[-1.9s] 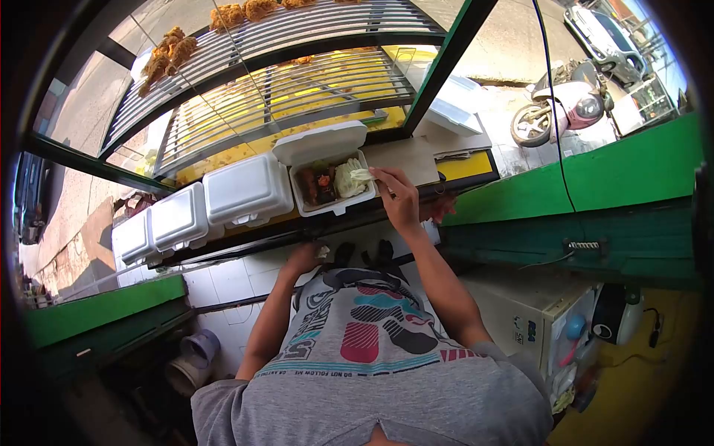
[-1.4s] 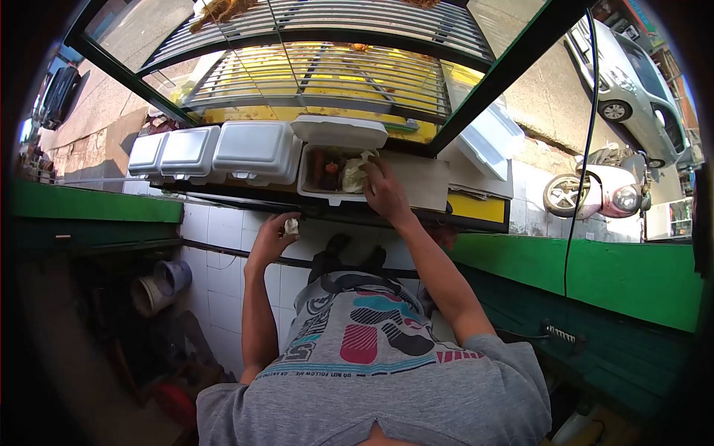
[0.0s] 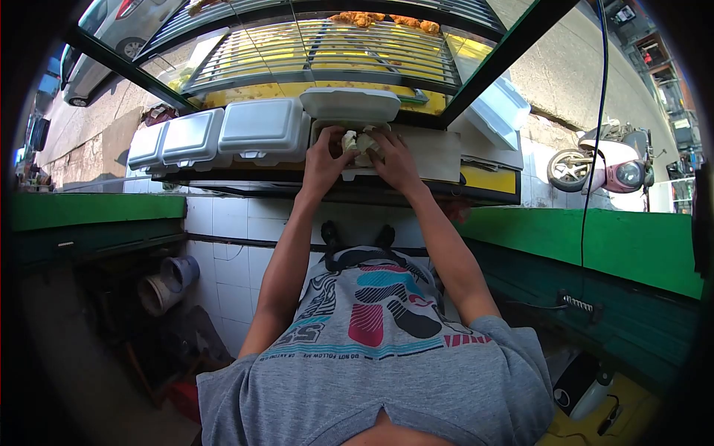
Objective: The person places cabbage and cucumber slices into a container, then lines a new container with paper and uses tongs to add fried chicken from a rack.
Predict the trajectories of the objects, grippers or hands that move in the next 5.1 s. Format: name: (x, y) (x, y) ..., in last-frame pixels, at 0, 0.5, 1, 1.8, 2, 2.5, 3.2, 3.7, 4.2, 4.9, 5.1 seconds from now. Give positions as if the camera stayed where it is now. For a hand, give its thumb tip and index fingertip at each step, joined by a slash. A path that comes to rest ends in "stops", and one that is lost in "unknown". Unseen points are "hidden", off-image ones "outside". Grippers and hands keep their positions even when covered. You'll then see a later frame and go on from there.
small cabbage leaf piece: (349, 140) (365, 137) hidden hidden hidden hidden hidden hidden hidden hidden hidden
left hand: (356, 152)/(345, 130) (365, 152)/(365, 134) (357, 153)/(354, 138) (302, 293)/(304, 293) (283, 294)/(283, 293) (237, 287)/(240, 287) (197, 231)/(200, 237) (163, 182)/(165, 186) (145, 97)/(147, 96) (151, 97)/(154, 96) (152, 98)/(155, 97)
right hand: (371, 152)/(370, 132) (382, 155)/(375, 127) (364, 165)/(364, 133) (409, 268)/(414, 269) (394, 250)/(399, 251) (299, 235)/(304, 235) (261, 207)/(269, 208) (188, 208)/(197, 211) (147, 91)/(152, 87) (175, 88)/(178, 86) (166, 90)/(177, 82)

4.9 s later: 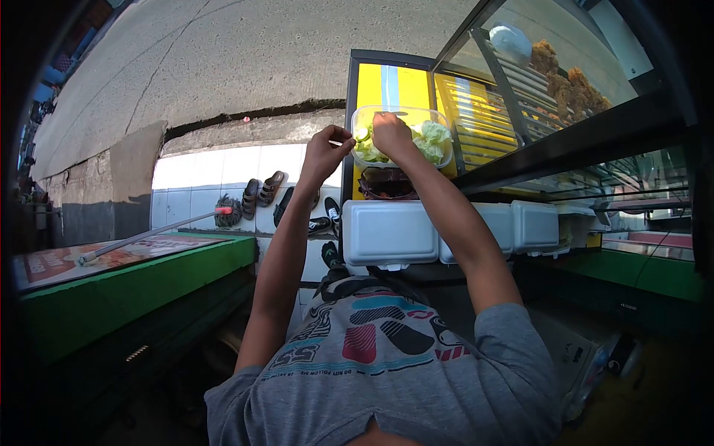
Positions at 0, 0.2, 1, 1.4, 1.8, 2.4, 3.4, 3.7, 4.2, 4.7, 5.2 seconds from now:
round cucumber slice: hidden hidden hidden hidden hidden (384, 129) (343, 141) (334, 158) (354, 156) (402, 200) (435, 313)
round cucumber slice: hidden hidden hidden hidden hidden (387, 120) (344, 136) (333, 153) (347, 155) (385, 197) (423, 311)
left hand: (352, 141)/(347, 138) (352, 142)/(347, 138) (354, 140)/(348, 138) (355, 140)/(349, 139) (355, 140)/(349, 138) (391, 145)/(389, 110) (345, 147)/(351, 133) (334, 165)/(340, 149) (350, 164)/(353, 147) (396, 207)/(387, 188) (427, 319)/(427, 308)
right hand: (374, 131)/(375, 128) (361, 131)/(376, 123) (370, 138)/(369, 130) (359, 137)/(360, 133) (363, 135)/(362, 130) (386, 133)/(391, 121) (383, 140)/(381, 132) (384, 150)/(386, 141) (377, 142)/(376, 131) (423, 191)/(419, 184) (435, 317)/(437, 307)

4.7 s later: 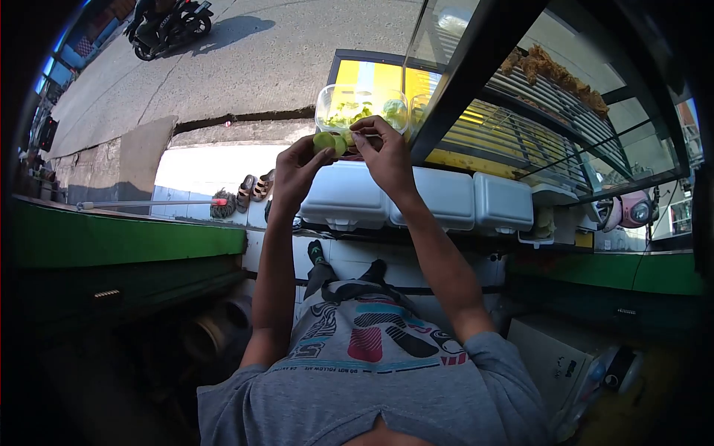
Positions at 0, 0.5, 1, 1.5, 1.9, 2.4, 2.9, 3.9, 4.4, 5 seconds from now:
round cucumber slice: (338, 145) (388, 285) (442, 334) (502, 305) (555, 240) hidden hidden hidden hidden hidden
round cucumber slice: (324, 143) (374, 281) (328, 310) (435, 284) (522, 262) (523, 251) (522, 247) (522, 246) (525, 240) (539, 212)
left hand: (330, 149)/(328, 138) (378, 290)/(380, 280) (337, 313)/(331, 313) (441, 292)/(437, 287) (530, 272)/(529, 261) (532, 259)/(528, 249) (534, 253)/(530, 246) (534, 252)/(528, 244) (537, 247)/(531, 241) (547, 216)/(547, 205)
right hand: (355, 135)/(353, 130) (388, 290)/(391, 280) (443, 334)/(446, 328) (505, 307)/(506, 299) (558, 243)/(558, 236) (547, 210)/(547, 204) (544, 205)/(544, 202) (550, 204)/(549, 200) stops

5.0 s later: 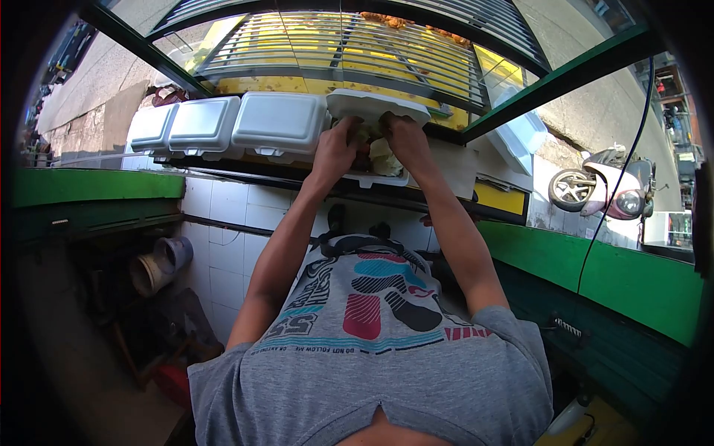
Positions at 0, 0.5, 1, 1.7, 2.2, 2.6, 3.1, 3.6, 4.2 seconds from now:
left hand: (359, 137)/(363, 122) (370, 140)/(374, 118) (337, 168)/(337, 156) (330, 175)/(332, 171) (326, 264)/(321, 260) (287, 281)/(291, 280) (232, 287)/(235, 286) (208, 251)/(212, 249) (132, 99)/(133, 96)
right hand: (388, 126)/(385, 120) (391, 138)/(390, 130) (421, 163)/(424, 157) (405, 172)/(408, 166) (391, 238)/(391, 230) (369, 263)/(367, 263) (306, 247)/(311, 245) (273, 214)/(279, 213) (133, 111)/(137, 108)

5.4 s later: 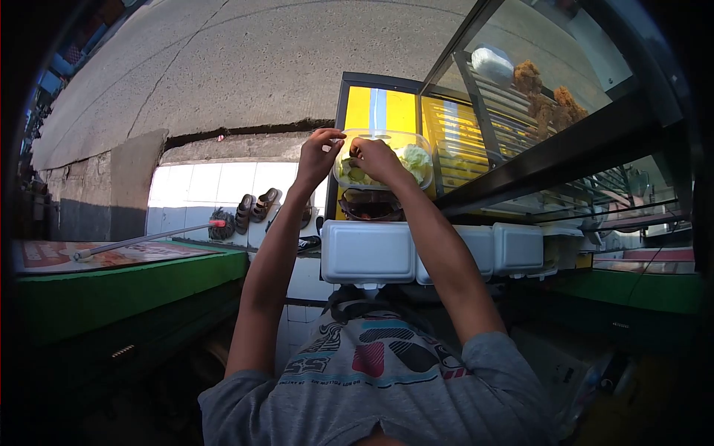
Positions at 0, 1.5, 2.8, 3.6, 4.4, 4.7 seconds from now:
small whitish cabbage piece: hidden (468, 318) (545, 270) (541, 266) (554, 253) hidden
left hand: (343, 142)/(344, 136) (469, 321)/(467, 316) (547, 272)/(543, 265) (543, 268)/(539, 260) (553, 253)/(550, 249) (548, 270)/(548, 265)
right hand: (353, 164)/(354, 156) (478, 328)/(478, 325) (551, 239)/(546, 235) (555, 245)/(553, 240) (568, 256)/(567, 252) (569, 262)/(569, 257)

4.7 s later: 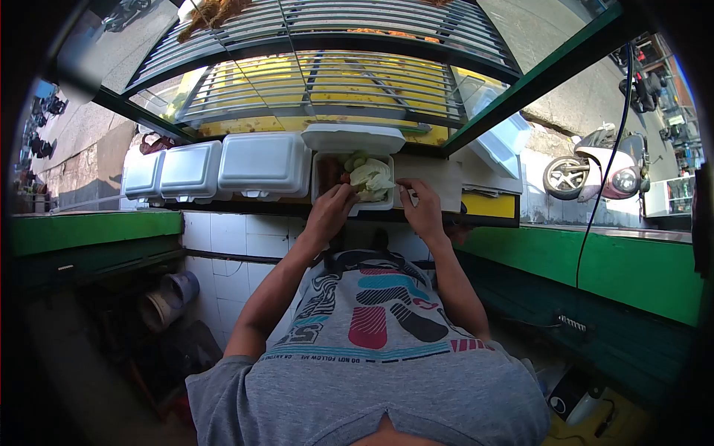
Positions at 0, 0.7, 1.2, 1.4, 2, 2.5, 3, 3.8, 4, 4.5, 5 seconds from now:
left hand: (355, 201)/(354, 192) (320, 174)/(321, 156) (343, 221)/(341, 222) (346, 212)/(346, 214) (347, 209)/(343, 209) (345, 206)/(342, 207) (345, 208)/(339, 209) (349, 218)/(346, 211) (353, 217)/(354, 213) (344, 217)/(342, 209) (314, 199)/(321, 196)
right hand: (403, 190)/(401, 182) (394, 168)/(394, 157) (373, 217)/(369, 194) (370, 215)/(368, 193) (379, 214)/(369, 193) (379, 218)/(369, 194) (379, 220)/(369, 195) (379, 223)/(369, 197) (377, 222)/(368, 197) (379, 213)/(377, 187) (383, 191)/(392, 175)

